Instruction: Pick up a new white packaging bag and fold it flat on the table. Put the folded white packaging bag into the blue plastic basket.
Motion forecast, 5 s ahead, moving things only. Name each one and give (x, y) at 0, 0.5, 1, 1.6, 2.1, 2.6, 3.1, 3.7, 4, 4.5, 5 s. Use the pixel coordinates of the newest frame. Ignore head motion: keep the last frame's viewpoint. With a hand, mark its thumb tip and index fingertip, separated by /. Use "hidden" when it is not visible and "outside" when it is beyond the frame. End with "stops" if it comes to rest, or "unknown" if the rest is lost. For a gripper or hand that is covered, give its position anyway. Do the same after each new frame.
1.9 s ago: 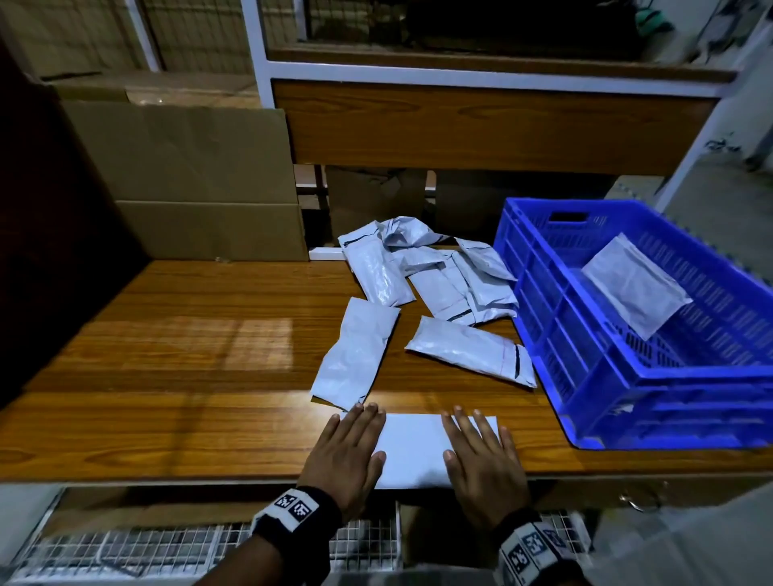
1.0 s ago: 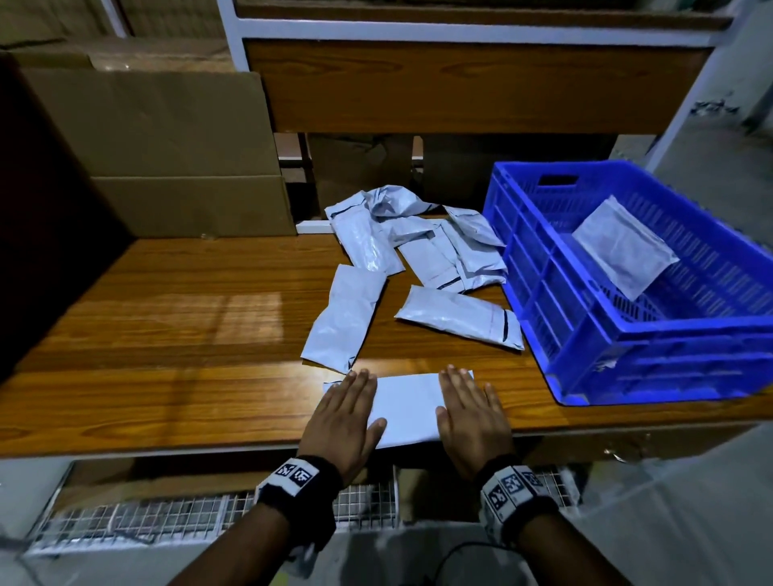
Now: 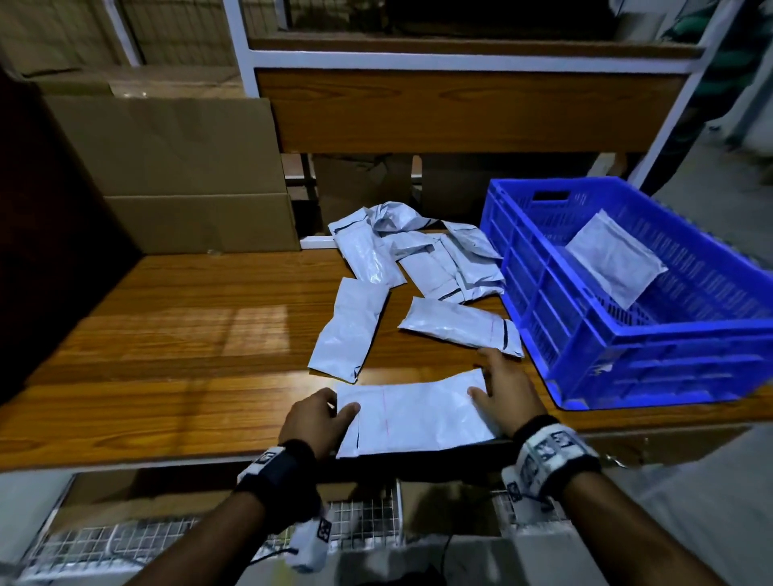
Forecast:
white packaging bag: (414, 416) (419, 418) (413, 418) (415, 420) (415, 421) (413, 403) (557, 328) (633, 225) (617, 238) (621, 251) (608, 253)
left hand: (357, 402)/(336, 411) (385, 427)/(382, 396) (383, 430)/(380, 397) (382, 428)/(379, 392) (370, 429)/(369, 390) (327, 385)/(326, 339) (458, 280)/(458, 241) (588, 254)/(540, 223) (586, 254)/(531, 223) (582, 262)/(532, 225) (580, 263)/(533, 224)
right hand: (469, 387)/(478, 355) (392, 428)/(391, 397) (418, 430)/(422, 402) (445, 424)/(451, 389) (415, 479)/(417, 426) (457, 402)/(433, 353) (604, 285)/(574, 293) (658, 206)/(637, 208) (631, 243)/(622, 226) (608, 261)/(593, 241) (600, 271)/(595, 252)

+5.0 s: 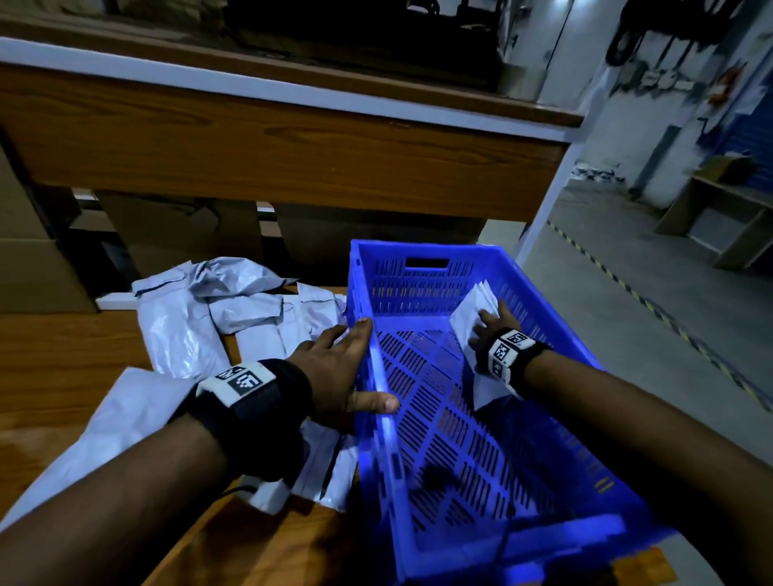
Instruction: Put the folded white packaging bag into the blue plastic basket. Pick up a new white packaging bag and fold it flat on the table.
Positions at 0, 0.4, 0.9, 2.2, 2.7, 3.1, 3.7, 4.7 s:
white packaging bag: (481, 344) (480, 345) (461, 371) stops
white packaging bag: (106, 433) (106, 433) (106, 433) outside outside stops
left hand: (398, 407)/(369, 320) (389, 412)/(371, 331) (135, 548)/(180, 433) outside outside outside outside outside/(71, 582)
right hand: (474, 363)/(473, 336) (475, 358)/(468, 333) (278, 475)/(273, 406) outside outside outside outside outside/(166, 580)

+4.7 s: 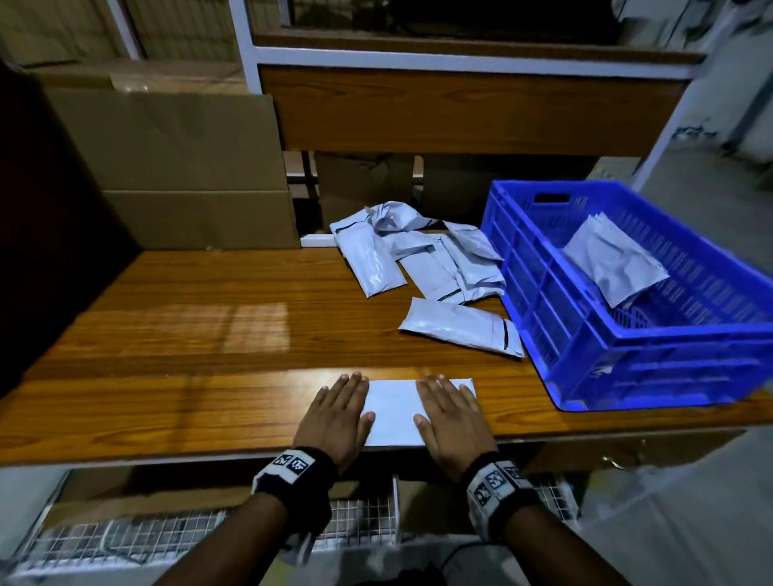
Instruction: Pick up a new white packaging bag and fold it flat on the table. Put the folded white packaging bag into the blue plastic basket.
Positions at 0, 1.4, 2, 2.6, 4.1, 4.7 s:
white packaging bag: (401, 412) (406, 397) (400, 406) (405, 405) (419, 404) (712, 218)
left hand: (371, 413)/(365, 381) (353, 397)/(347, 373) (339, 457)/(343, 391) (378, 424)/(375, 385) (423, 336)/(434, 319) (550, 255)/(556, 233)
right hand: (418, 417)/(420, 384) (464, 392)/(474, 375) (419, 418)/(411, 386) (391, 431)/(392, 395) (471, 455)/(450, 411) (740, 220)/(719, 195)

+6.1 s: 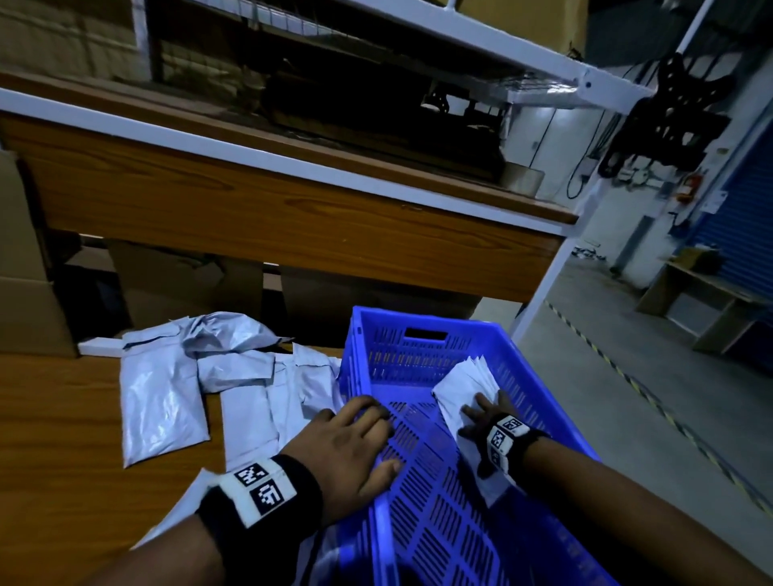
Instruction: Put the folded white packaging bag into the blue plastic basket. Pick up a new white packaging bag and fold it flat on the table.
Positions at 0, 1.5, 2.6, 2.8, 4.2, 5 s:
white packaging bag: (473, 425) (476, 442) stops
white packaging bag: (193, 507) (218, 551) outside outside outside outside
left hand: (397, 463)/(382, 442) outside outside outside outside outside
right hand: (477, 470)/(457, 423) outside/(245, 548) outside outside outside outside

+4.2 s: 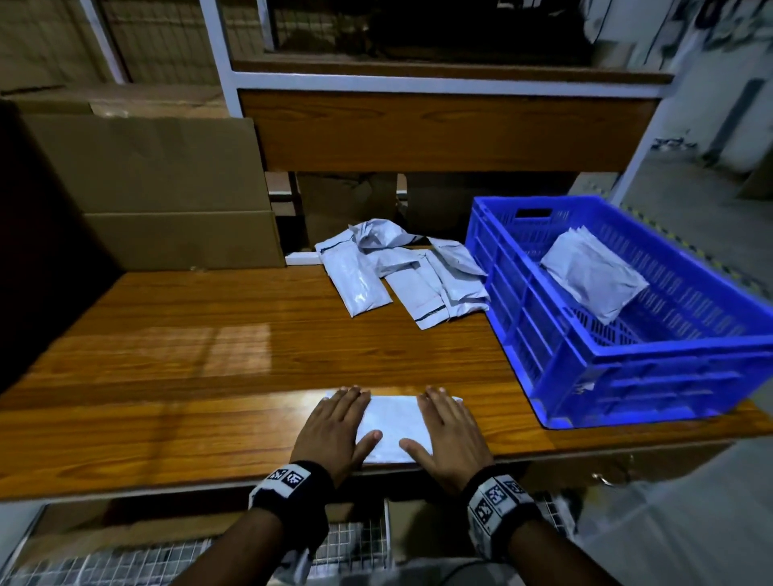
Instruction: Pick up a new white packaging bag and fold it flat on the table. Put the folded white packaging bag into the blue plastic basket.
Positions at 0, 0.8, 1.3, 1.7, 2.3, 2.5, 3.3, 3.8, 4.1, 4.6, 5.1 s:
white packaging bag: (394, 428) (391, 438) (394, 425) (391, 421) (391, 423) (389, 426) (393, 433) (396, 433) (397, 444) (410, 426) (549, 332)
left hand: (379, 429)/(367, 396) (352, 476)/(356, 412) (341, 412)/(322, 396) (378, 418)/(375, 395) (377, 425)/(375, 395) (373, 432)/(365, 395) (359, 448)/(345, 405) (361, 471)/(345, 409) (329, 461)/(339, 436) (342, 367)/(354, 367) (466, 287)/(461, 279)
right hand: (404, 439)/(416, 394) (442, 483)/(432, 408) (443, 417)/(461, 401) (381, 420)/(385, 393) (384, 429)/(386, 402) (392, 434)/(400, 399) (437, 432)/(437, 393) (437, 449)/(445, 397) (456, 467)/(443, 428) (450, 430)/(426, 350) (549, 374)/(531, 290)

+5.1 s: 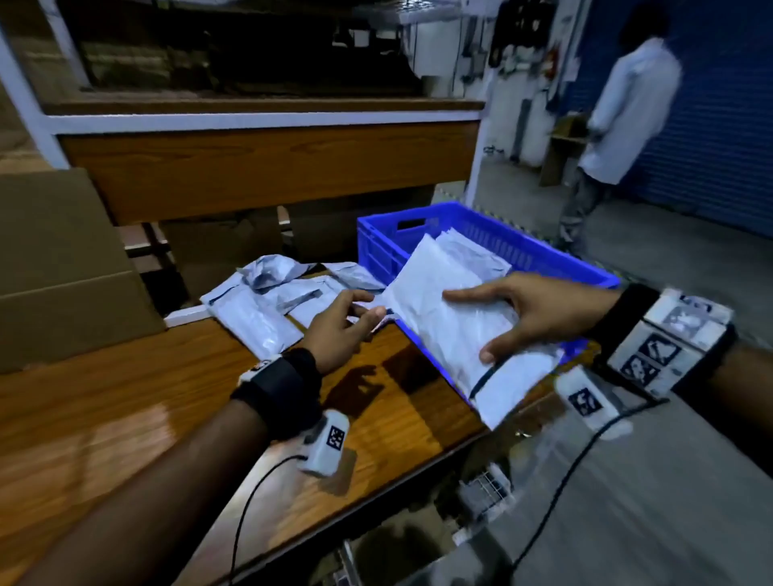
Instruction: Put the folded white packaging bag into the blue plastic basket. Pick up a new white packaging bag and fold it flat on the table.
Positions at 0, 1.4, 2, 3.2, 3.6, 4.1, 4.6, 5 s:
white packaging bag: (465, 329) (459, 266) stops
white packaging bag: (251, 317) (251, 317) (251, 317) (258, 331) (302, 431) (316, 470) (331, 474) (332, 474)
left hand: (381, 307)/(373, 300) (449, 266)/(418, 244) (360, 339)/(331, 305) (239, 533)/(227, 477) (239, 536)/(227, 480) (278, 503)/(271, 456) (321, 479)/(311, 448) (322, 486)/(307, 452)
right hand: (477, 365)/(440, 296) (464, 272)/(450, 250) (416, 259)/(406, 227) (275, 398)/(275, 365) (352, 478)/(368, 466) (361, 459)/(344, 451) (335, 488)/(321, 459) (332, 492)/(322, 457)

